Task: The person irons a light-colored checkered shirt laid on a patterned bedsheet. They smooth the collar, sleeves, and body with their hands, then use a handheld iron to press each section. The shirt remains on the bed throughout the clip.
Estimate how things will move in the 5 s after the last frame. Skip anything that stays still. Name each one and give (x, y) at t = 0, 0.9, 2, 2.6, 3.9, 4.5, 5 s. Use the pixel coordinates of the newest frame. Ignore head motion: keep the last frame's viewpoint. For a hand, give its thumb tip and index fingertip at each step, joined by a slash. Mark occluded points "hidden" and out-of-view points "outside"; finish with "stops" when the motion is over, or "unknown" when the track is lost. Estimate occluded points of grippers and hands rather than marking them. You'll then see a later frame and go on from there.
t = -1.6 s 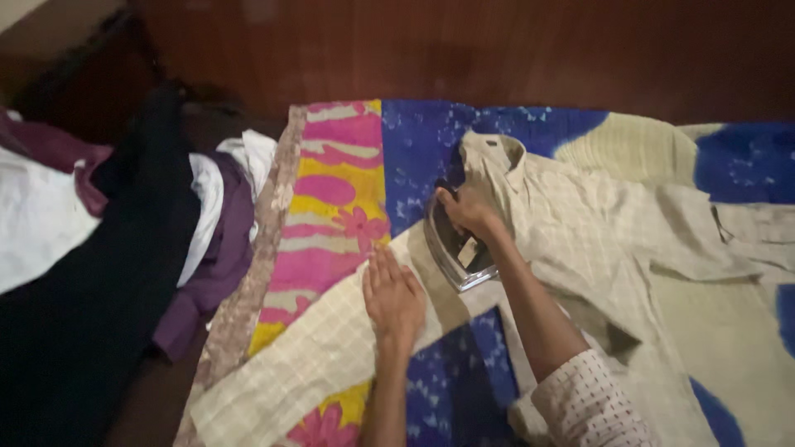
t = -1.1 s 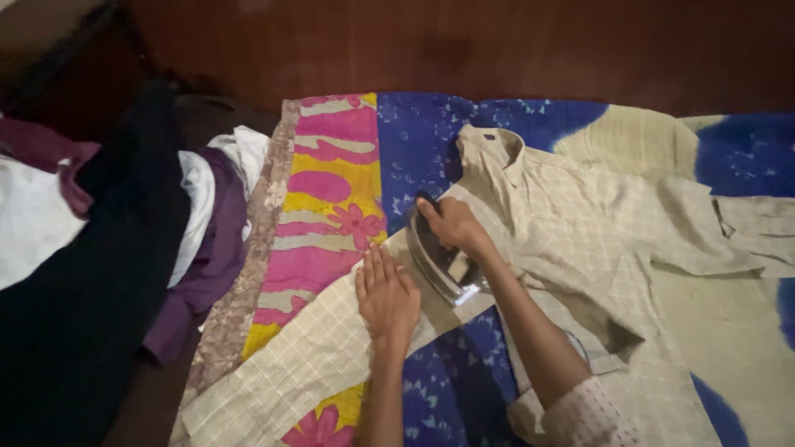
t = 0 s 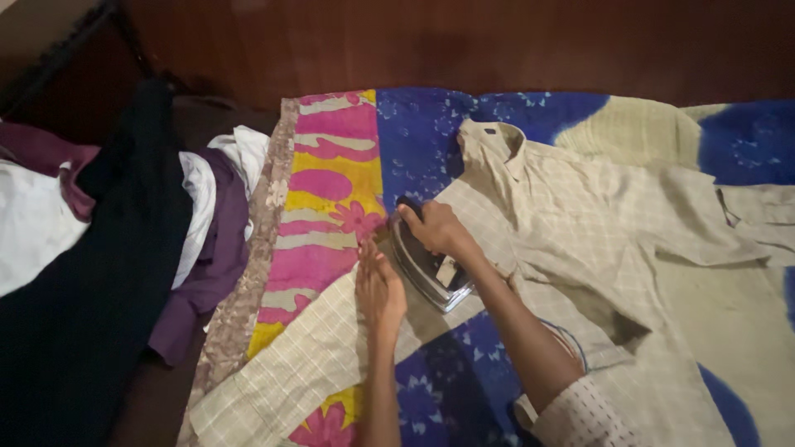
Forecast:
black and chrome clothes iron: (430, 257) (457, 216) (432, 277) (425, 299) (380, 321) (361, 327) (326, 336)
left hand: (379, 254)/(367, 237) (400, 264)/(376, 241) (367, 315)/(338, 287) (351, 318)/(327, 292) (314, 336)/(286, 304) (269, 352)/(248, 330) (206, 387)/(182, 406)
right hand: (403, 208)/(425, 235) (436, 174)/(457, 185) (397, 246)/(414, 251) (392, 267)/(414, 269) (338, 282)/(366, 290) (323, 288)/(345, 290) (275, 304)/(316, 307)

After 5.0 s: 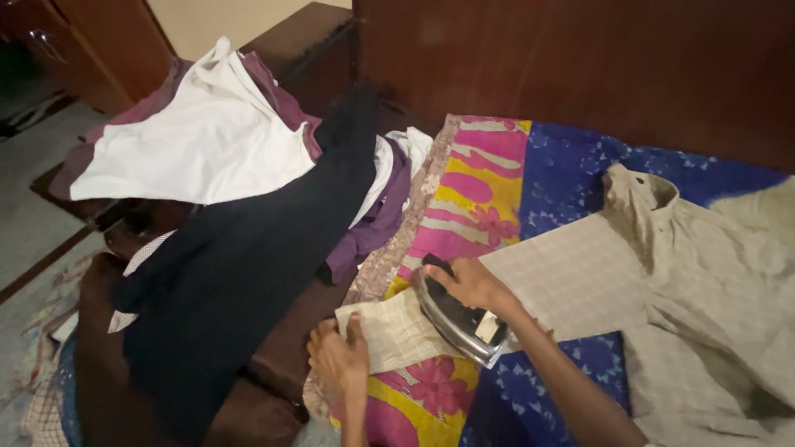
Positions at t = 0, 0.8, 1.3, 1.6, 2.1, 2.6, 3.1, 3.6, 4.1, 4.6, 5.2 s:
black and chrome clothes iron: (458, 313) (466, 354) (443, 338) (411, 320) (423, 342) (466, 372) (392, 368) (367, 333) (378, 347) (396, 344) (403, 309)
left hand: (359, 314)/(335, 323) (360, 312)/(350, 318) (354, 309)/(344, 317) (350, 314)/(336, 320) (357, 321)/(337, 334) (349, 326)/(338, 333) (292, 363)/(290, 360) (271, 385)/(269, 379) (308, 382)/(301, 372) (304, 391)/(297, 378) (360, 318)/(342, 289)
right hand: (428, 269)/(453, 286) (439, 340)/(460, 342) (411, 315)/(427, 313) (373, 281)/(392, 289) (388, 313)/(407, 316) (436, 351)/(451, 344) (352, 328)/(381, 338) (330, 298)/(354, 301) (343, 304)/(366, 314) (360, 307)/(383, 313) (374, 267)/(393, 273)

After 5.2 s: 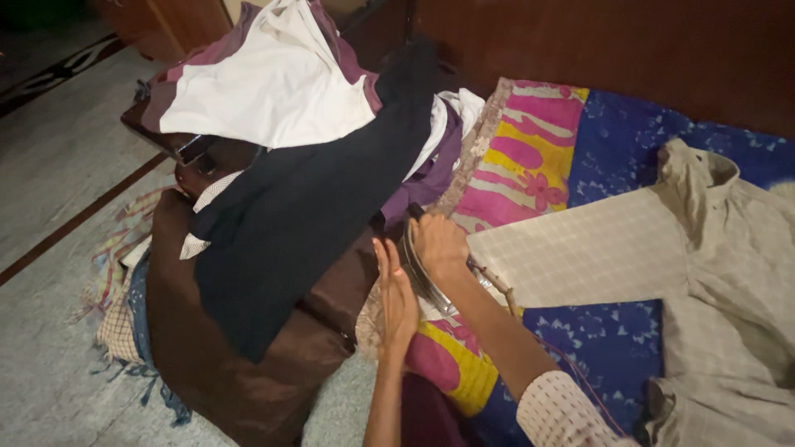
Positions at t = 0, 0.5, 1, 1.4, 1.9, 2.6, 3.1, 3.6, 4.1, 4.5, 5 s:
black and chrome clothes iron: (436, 263) (454, 289) (455, 261) (481, 301) (478, 252) (502, 272) (518, 268) (531, 266) (546, 254) (570, 277) (558, 224)
left hand: (398, 265)/(381, 238) (410, 254)/(395, 237) (413, 272)/(403, 248) (420, 283)/(404, 250) (429, 278)/(414, 244) (458, 268)/(447, 238) (457, 265)/(443, 238) (482, 244)/(467, 219) (483, 247)/(469, 222) (492, 213)/(476, 213) (513, 225)/(490, 226)
right hand: (412, 221)/(428, 229) (430, 247)/(450, 242) (432, 222)/(448, 230) (455, 260)/(480, 261) (455, 210)/(474, 215) (482, 232)/(503, 242) (494, 226)/(516, 233) (508, 222)/(527, 233) (528, 210)/(547, 219) (550, 233)/(574, 242) (545, 181)/(561, 189)

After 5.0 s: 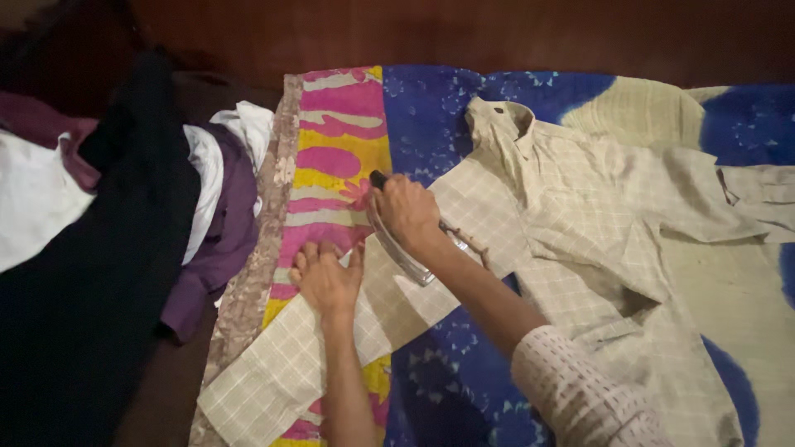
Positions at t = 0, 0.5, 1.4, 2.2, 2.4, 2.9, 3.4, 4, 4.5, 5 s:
black and chrome clothes iron: (404, 231) (456, 280) (477, 249) (495, 225) (513, 265) (529, 302) (703, 301) outside outside outside
left hand: (359, 247)/(337, 256) (364, 246)/(340, 232) (420, 259)/(404, 226) (418, 255)/(398, 223) (414, 284)/(392, 248) (389, 333)/(364, 300) (534, 350)/(498, 305) (675, 376)/(641, 320) (640, 374)/(621, 330) (627, 364)/(612, 325)
right hand: (373, 191)/(394, 191) (421, 235)/(447, 240) (450, 204)/(472, 214) (474, 181)/(487, 186) (490, 214)/(505, 220) (502, 243)/(506, 263) (727, 226)/(716, 244) outside outside outside

